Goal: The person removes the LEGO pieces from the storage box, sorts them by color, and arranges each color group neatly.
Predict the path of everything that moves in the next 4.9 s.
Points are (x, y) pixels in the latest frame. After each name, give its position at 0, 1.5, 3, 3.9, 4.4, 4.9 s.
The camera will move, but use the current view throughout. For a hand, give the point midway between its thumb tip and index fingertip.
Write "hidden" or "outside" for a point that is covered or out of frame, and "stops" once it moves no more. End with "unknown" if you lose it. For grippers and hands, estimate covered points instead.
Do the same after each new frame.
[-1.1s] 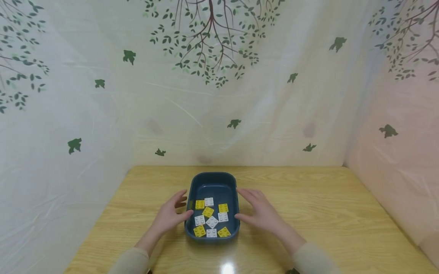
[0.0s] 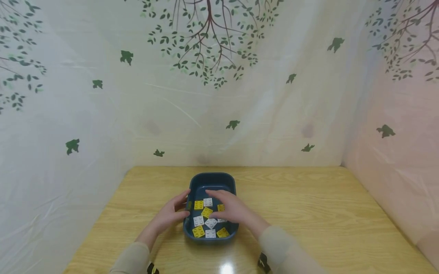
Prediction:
yellow LEGO piece: (206, 212) (204, 213) (204, 215) (207, 205) (231, 201) (245, 200)
right hand: (208, 203) (203, 213) (202, 216) (206, 204) (230, 200) (245, 199)

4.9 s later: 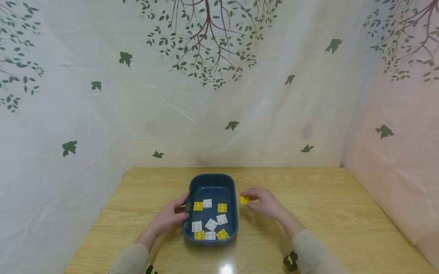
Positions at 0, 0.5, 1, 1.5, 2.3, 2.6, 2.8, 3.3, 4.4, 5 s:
right hand: (244, 199) (249, 205) (246, 206) (245, 206) (235, 193) (226, 193) (220, 196) (206, 202) (198, 203) (197, 208)

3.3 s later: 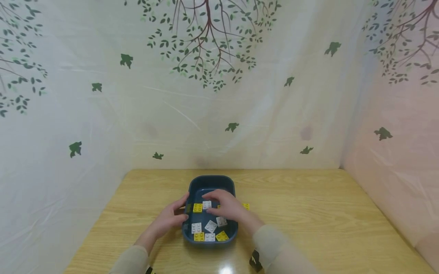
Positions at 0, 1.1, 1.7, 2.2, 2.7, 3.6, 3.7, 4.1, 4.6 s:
yellow LEGO piece: (198, 208) (198, 208) (198, 208) (198, 212) (198, 212) (209, 198) (214, 195) (226, 195) (245, 198)
right hand: (205, 203) (198, 204) (197, 210) (198, 213) (199, 212) (211, 197) (214, 195) (227, 195) (246, 197)

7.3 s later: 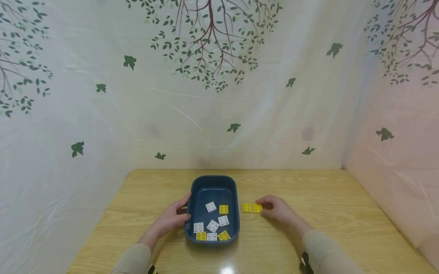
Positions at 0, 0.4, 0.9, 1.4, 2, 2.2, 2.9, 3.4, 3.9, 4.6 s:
right hand: (259, 207) (249, 199) (220, 213) (204, 224) (201, 231) stops

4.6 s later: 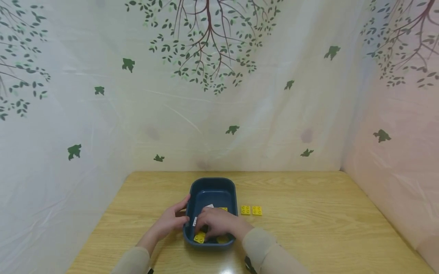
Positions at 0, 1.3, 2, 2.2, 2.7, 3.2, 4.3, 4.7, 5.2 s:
yellow LEGO piece: (200, 237) (227, 208) (259, 208) (265, 209) (269, 209) stops
right hand: (200, 236) (228, 209) (260, 209) (265, 210) (270, 209) (269, 211) (269, 211) (254, 201) (225, 207)

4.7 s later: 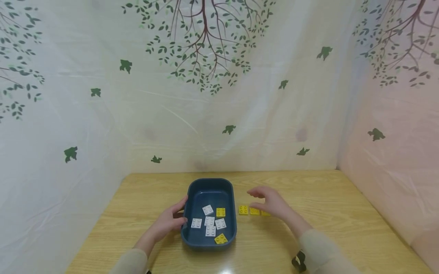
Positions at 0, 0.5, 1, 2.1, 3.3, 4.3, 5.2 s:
yellow LEGO piece: (220, 212) (220, 212) (220, 212) (210, 209) (205, 210) stops
right hand: (249, 199) (221, 204) (208, 215) (207, 207) (203, 210) (204, 213) (204, 209)

